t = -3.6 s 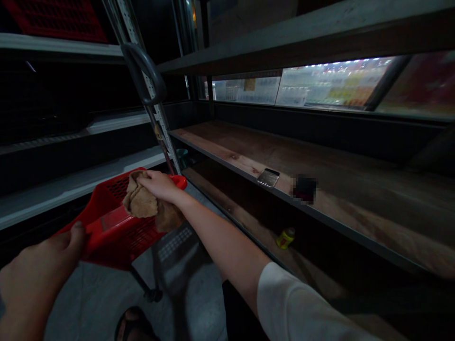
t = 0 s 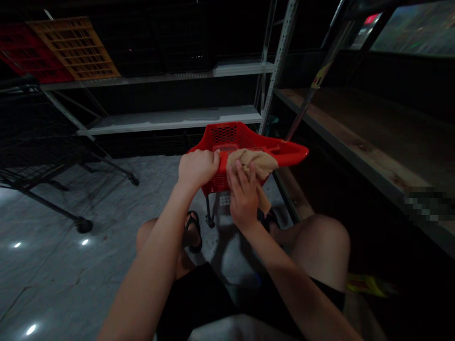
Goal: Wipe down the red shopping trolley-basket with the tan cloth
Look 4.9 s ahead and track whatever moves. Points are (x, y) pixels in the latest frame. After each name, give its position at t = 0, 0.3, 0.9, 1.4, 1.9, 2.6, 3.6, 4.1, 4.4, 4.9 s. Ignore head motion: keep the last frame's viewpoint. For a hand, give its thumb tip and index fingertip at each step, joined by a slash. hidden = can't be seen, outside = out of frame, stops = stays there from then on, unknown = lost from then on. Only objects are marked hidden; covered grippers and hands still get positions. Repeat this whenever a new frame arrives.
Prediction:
red shopping trolley-basket: (227, 157) (229, 158) (235, 158) (237, 156) (240, 157) (232, 163) hidden (227, 156) (226, 152) (230, 165)
tan cloth: (252, 165) (256, 163) (297, 155) (287, 161) (275, 163) (275, 154) (249, 169) (267, 161) (255, 171) (310, 162)
left hand: (217, 151)/(209, 162) (215, 147)/(207, 160) (216, 147)/(208, 162) (215, 147)/(208, 159) (239, 153)/(238, 158) (209, 158)/(219, 180) unknown
right hand: (236, 185)/(229, 165) (249, 184)/(242, 174) (298, 162)/(298, 143) (296, 147)/(292, 137) (256, 186)/(263, 165) (269, 176)/(253, 160) (245, 192)/(232, 171) (260, 189)/(261, 167) (242, 195)/(238, 177) (319, 173)/(297, 160)

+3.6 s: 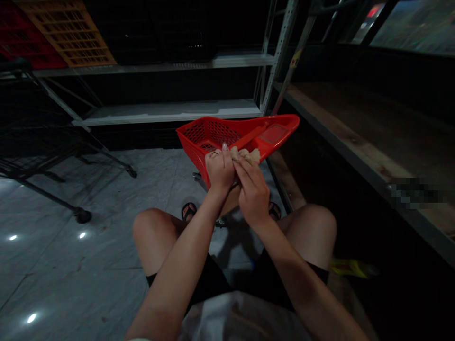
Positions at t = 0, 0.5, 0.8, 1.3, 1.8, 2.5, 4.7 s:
red shopping trolley-basket: hidden (225, 147) (224, 143) (228, 156) (226, 153) (227, 157) (234, 155)
tan cloth: (245, 157) (263, 151) (252, 160) (302, 152) (281, 133) (282, 144) (295, 96)
right hand: (242, 179)/(230, 159) (256, 177)/(257, 156) (239, 183)/(236, 166) (310, 162)/(291, 150) (284, 132)/(274, 129) (278, 134)/(279, 145) (308, 51)/(298, 55)

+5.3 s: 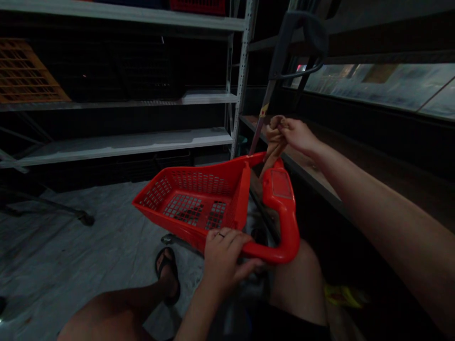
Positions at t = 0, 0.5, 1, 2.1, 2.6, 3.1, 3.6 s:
tan cloth: (264, 157) (269, 186) (268, 227) (207, 230) (197, 222) (188, 214) (253, 233)
left hand: (264, 265)/(253, 243) (261, 248)/(252, 237) (260, 243)/(253, 211) (201, 228)/(208, 216) unknown

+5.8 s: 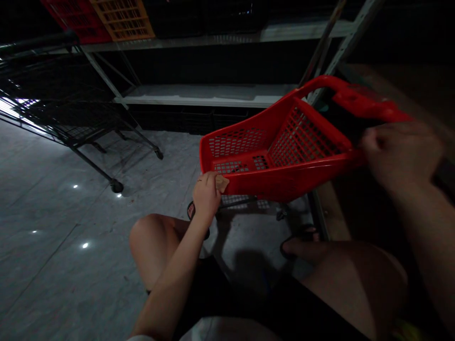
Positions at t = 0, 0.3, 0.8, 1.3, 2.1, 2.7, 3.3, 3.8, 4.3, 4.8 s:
red shopping trolley-basket: (277, 152) (283, 148) (278, 147) (263, 147) (263, 143) (265, 141) (268, 144) (270, 142) stops
tan cloth: (221, 183) (275, 215) (231, 196) (198, 155) (222, 157) (246, 169) (232, 155) (242, 149) (256, 177) (270, 186)
left hand: (212, 185)/(219, 174) (268, 210)/(271, 195) (219, 194)/(233, 184) (192, 158)/(196, 147) (215, 157)/(223, 148) (267, 182)/(264, 161) (235, 157)/(232, 152) (244, 160)/(246, 150) (255, 182)/(258, 169) (276, 190)/(282, 189)
right hand: (369, 131)/(364, 143) (280, 173)/(279, 185) (263, 173)/(263, 181) (298, 150)/(291, 151) (279, 150)/(282, 153) (279, 152)/(277, 155) (273, 151)/(271, 152) (273, 152)/(272, 152) (332, 142)/(339, 145) (349, 138)/(349, 146)

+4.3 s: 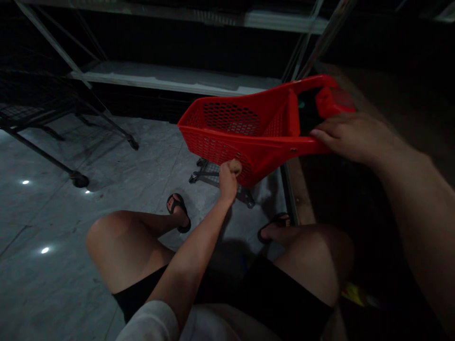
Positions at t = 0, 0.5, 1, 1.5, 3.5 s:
tan cloth: (235, 168) (249, 176) (284, 147) (256, 166) hidden
left hand: (234, 173)/(238, 160) (254, 180)/(260, 179) (282, 155)/(287, 148) (249, 166)/(253, 159) unknown
right hand: (305, 132)/(310, 136) (319, 129)/(318, 137) (316, 132)/(317, 139) (311, 128)/(315, 135) unknown

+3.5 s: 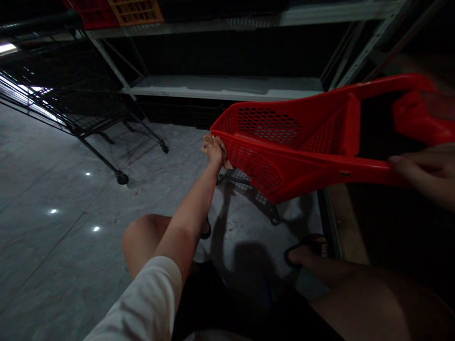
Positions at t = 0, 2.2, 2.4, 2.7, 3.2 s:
tan cloth: hidden (232, 148) (207, 141) (236, 155) (224, 156)

